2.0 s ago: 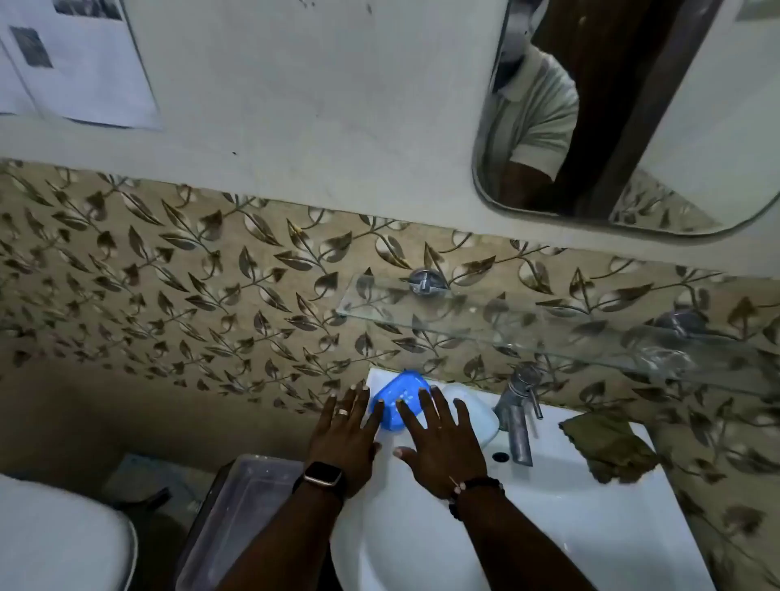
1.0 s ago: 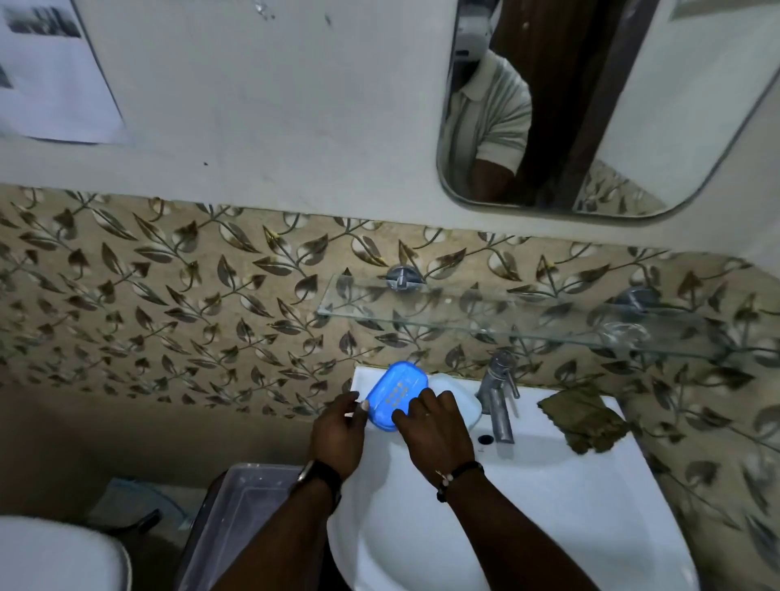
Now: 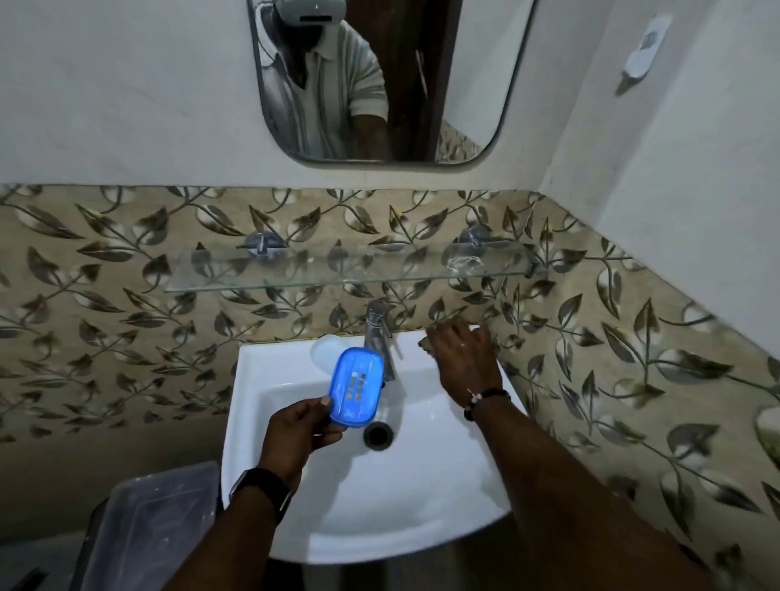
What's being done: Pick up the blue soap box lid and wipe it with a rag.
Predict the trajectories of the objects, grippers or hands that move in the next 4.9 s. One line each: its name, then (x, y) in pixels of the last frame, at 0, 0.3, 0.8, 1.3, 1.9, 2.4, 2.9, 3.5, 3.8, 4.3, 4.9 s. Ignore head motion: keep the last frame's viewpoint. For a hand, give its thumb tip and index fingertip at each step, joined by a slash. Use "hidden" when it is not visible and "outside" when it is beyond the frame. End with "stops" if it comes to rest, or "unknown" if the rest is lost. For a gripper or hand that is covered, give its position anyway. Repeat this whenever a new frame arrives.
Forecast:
blue soap box lid: (356, 386) (361, 399) (363, 396) (376, 376) (361, 378) (350, 385) (337, 399) (343, 383) (344, 370) (342, 376) (343, 381)
olive green rag: (439, 339) (444, 338) (450, 343) (419, 313) (363, 363) (360, 345) (347, 352) (357, 348) (346, 377) (353, 357) (358, 368)
left hand: (328, 401)/(339, 408) (334, 416)/(345, 418) (335, 414)/(343, 416) (352, 394)/(357, 399) (335, 397)/(351, 396) (320, 395)/(332, 400) (304, 403)/(315, 409) (314, 395)/(322, 397) (309, 386)/(319, 390) (312, 391)/(321, 397) (310, 391)/(318, 397)
right hand: (449, 358)/(436, 341) (459, 360)/(448, 347) (456, 359)/(450, 355) (433, 317)/(428, 311) (369, 400)/(352, 397) (360, 375)/(345, 367) (361, 370)/(354, 371) (372, 376)/(355, 357) (367, 422)/(338, 419) (363, 398)/(351, 395) (366, 383)/(369, 375)

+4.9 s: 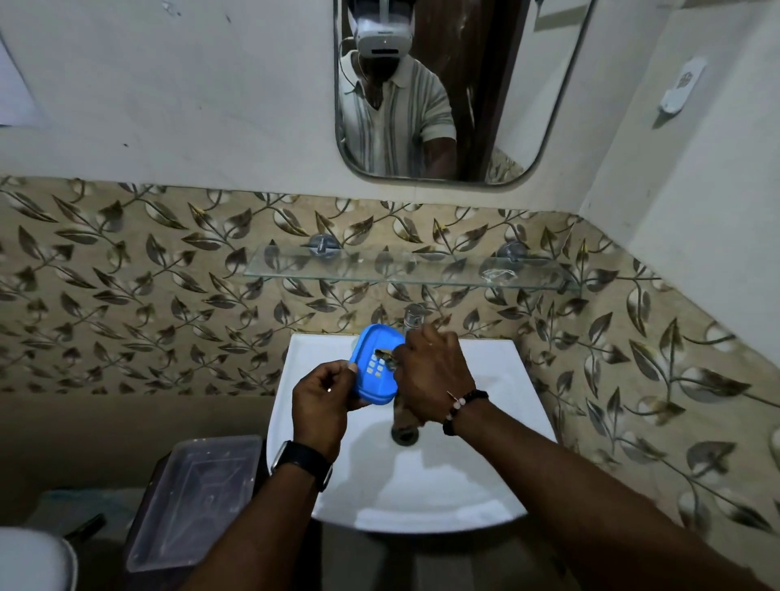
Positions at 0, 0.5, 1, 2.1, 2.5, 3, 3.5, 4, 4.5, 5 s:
blue soap box lid: (378, 363) (393, 370) (382, 369) (383, 382) (393, 343) (398, 333) (407, 368) (402, 349) (399, 352) (389, 355)
olive green rag: (392, 359) (403, 354) (373, 394) (403, 351) (421, 369) (408, 386) (410, 320) (424, 343) (394, 380) (387, 388)
left hand: (350, 367)/(356, 373) (367, 372)/(372, 375) (355, 374)/(359, 378) (380, 361)/(379, 370) (358, 317)/(369, 332) (370, 336)/(375, 336) (390, 355)/(392, 360) (388, 347)/(395, 354) (382, 348)/(390, 351) (365, 350)/(373, 355)
right hand: (398, 366)/(401, 361) (423, 359)/(420, 357) (386, 404)/(367, 392) (411, 362)/(405, 353) (425, 346)/(426, 349) (423, 336)/(425, 340) (418, 323)/(414, 314) (436, 369)/(426, 350) (410, 390)/(391, 383) (406, 400)/(385, 393)

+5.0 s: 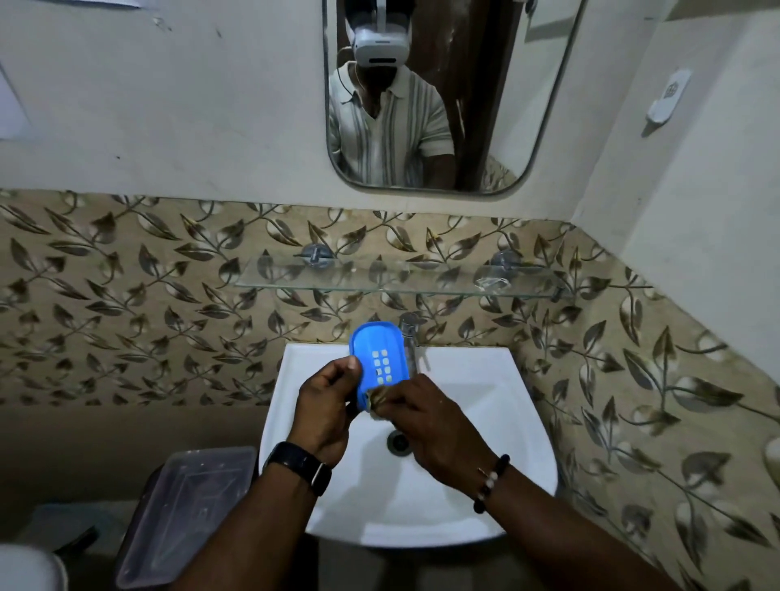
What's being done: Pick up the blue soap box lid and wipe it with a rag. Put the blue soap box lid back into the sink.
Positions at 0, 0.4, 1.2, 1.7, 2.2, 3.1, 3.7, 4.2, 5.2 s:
blue soap box lid: (380, 366) (390, 368) (370, 389) (342, 398) (357, 382) (388, 379) (384, 383) (365, 403) (317, 372)
olive green rag: (378, 400) (428, 401) (371, 432) (414, 418) (485, 381) (480, 373) (479, 369) (473, 350) (487, 363)
left hand: (356, 361)/(364, 366) (361, 366)/(375, 364) (324, 372)/(373, 373) (303, 380)/(316, 372) (322, 389)/(328, 383) (358, 376)/(367, 375) (354, 380)/(360, 379) (329, 403)/(337, 399) (287, 383)/(284, 372)
right hand: (398, 412)/(376, 405) (439, 367)/(425, 358) (378, 421)/(372, 418) (425, 375)/(422, 384) (487, 356)/(492, 350) (478, 371)/(475, 355) (473, 375)/(480, 348) (457, 353)/(464, 329) (342, 353)/(344, 347)

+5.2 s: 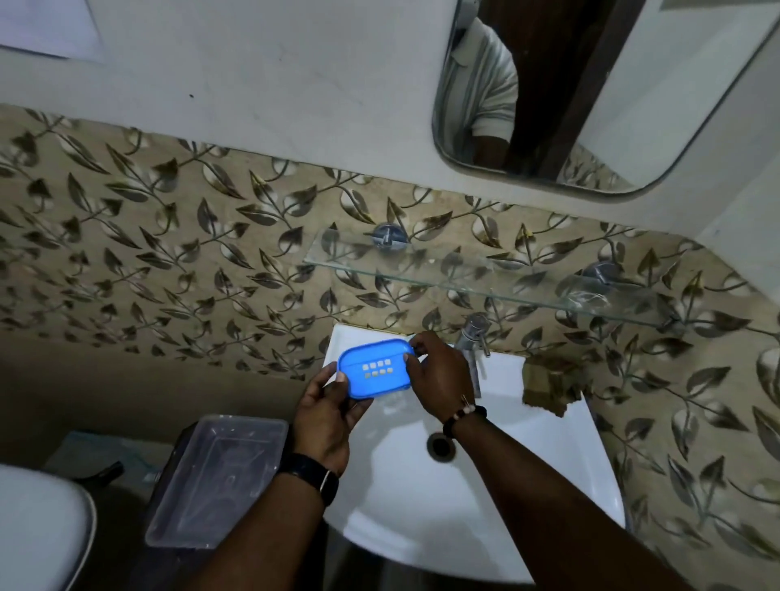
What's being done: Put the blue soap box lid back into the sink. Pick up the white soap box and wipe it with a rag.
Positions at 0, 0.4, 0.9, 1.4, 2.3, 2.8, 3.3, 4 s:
blue soap box lid: (377, 368) (369, 353) (361, 351) stops
white soap box: (431, 354) (431, 354) (431, 354) (428, 352) (423, 348) (418, 347) (434, 369) (485, 386)
left hand: (347, 378)/(344, 366) (348, 364)/(338, 354) (365, 352)/(355, 372) (362, 354)/(341, 353) (406, 368)/(410, 365) (395, 372)/(401, 364) (412, 366)/(417, 348) (482, 363)/(493, 345)
right hand: (409, 354)/(411, 346) (397, 330)/(397, 325) (383, 334)/(383, 324) (400, 341)/(393, 325) (433, 378)/(436, 386) (433, 382)/(430, 383) (443, 404)/(438, 418) (466, 413)/(462, 409)

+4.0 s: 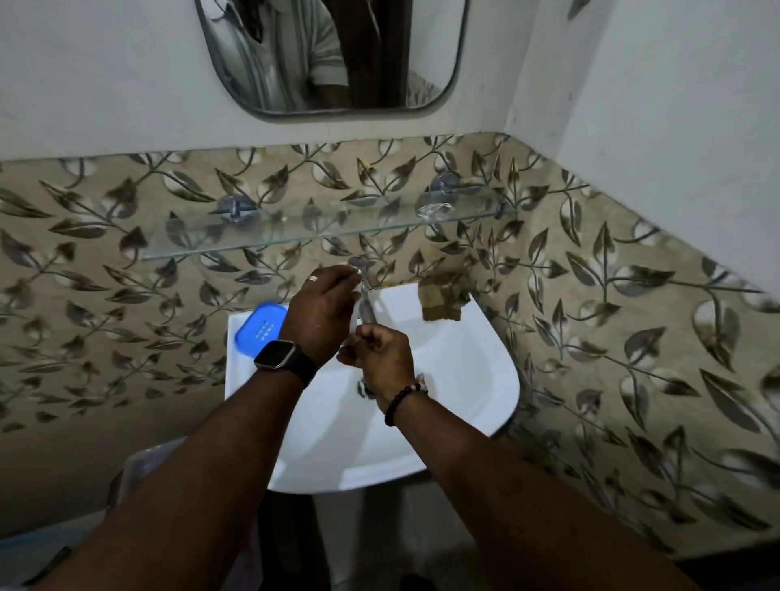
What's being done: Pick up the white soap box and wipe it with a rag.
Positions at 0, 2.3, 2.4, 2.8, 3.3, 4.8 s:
white soap box: (357, 313) (369, 320) (369, 322) (360, 324) (345, 342) (337, 322)
olive green rag: (442, 296) (443, 291) (443, 288) (426, 275) (346, 315) (367, 281)
left hand: (349, 295)/(354, 276) (338, 334)/(336, 331) (338, 336)/(336, 333) (331, 339)/(331, 334) (318, 340)/(327, 337) (299, 317)/(297, 333)
right hand: (355, 343)/(346, 341) (440, 309)/(437, 305) (441, 303)/(435, 296) (437, 282)/(443, 260) (338, 364)/(341, 331) (359, 290)/(369, 286)

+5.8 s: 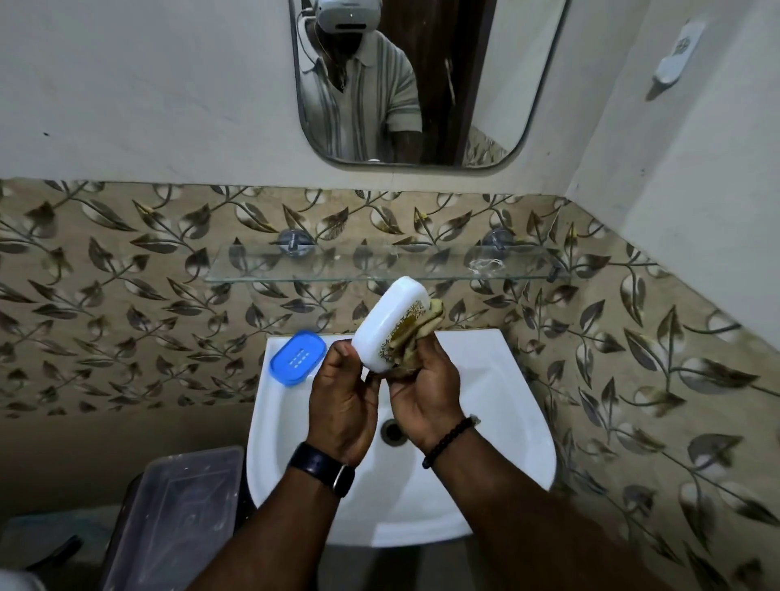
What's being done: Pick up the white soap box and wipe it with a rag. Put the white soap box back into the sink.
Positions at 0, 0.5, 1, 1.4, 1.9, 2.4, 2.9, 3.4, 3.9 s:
white soap box: (391, 323) (359, 345) (412, 350) (410, 354) (407, 377) (402, 387) (344, 356) (356, 352) (353, 351)
olive green rag: (418, 333) (386, 353) (440, 352) (434, 384) (450, 381) (449, 383) (480, 394) (504, 394) (502, 398)
left hand: (350, 341)/(367, 342) (363, 340)/(365, 342) (393, 363)/(390, 380) (399, 381)/(395, 393) (385, 397)/(381, 363) (374, 387)/(381, 396) (322, 370)/(328, 366) (337, 362)/(344, 374) (330, 369)/(330, 377)
right hand: (417, 327)/(406, 318) (390, 347)/(381, 325) (440, 348)/(435, 329) (443, 365)/(426, 366) (436, 382)/(442, 363) (431, 377)/(436, 364) (470, 388)/(473, 377) (497, 388)/(501, 376) (497, 387)/(503, 374)

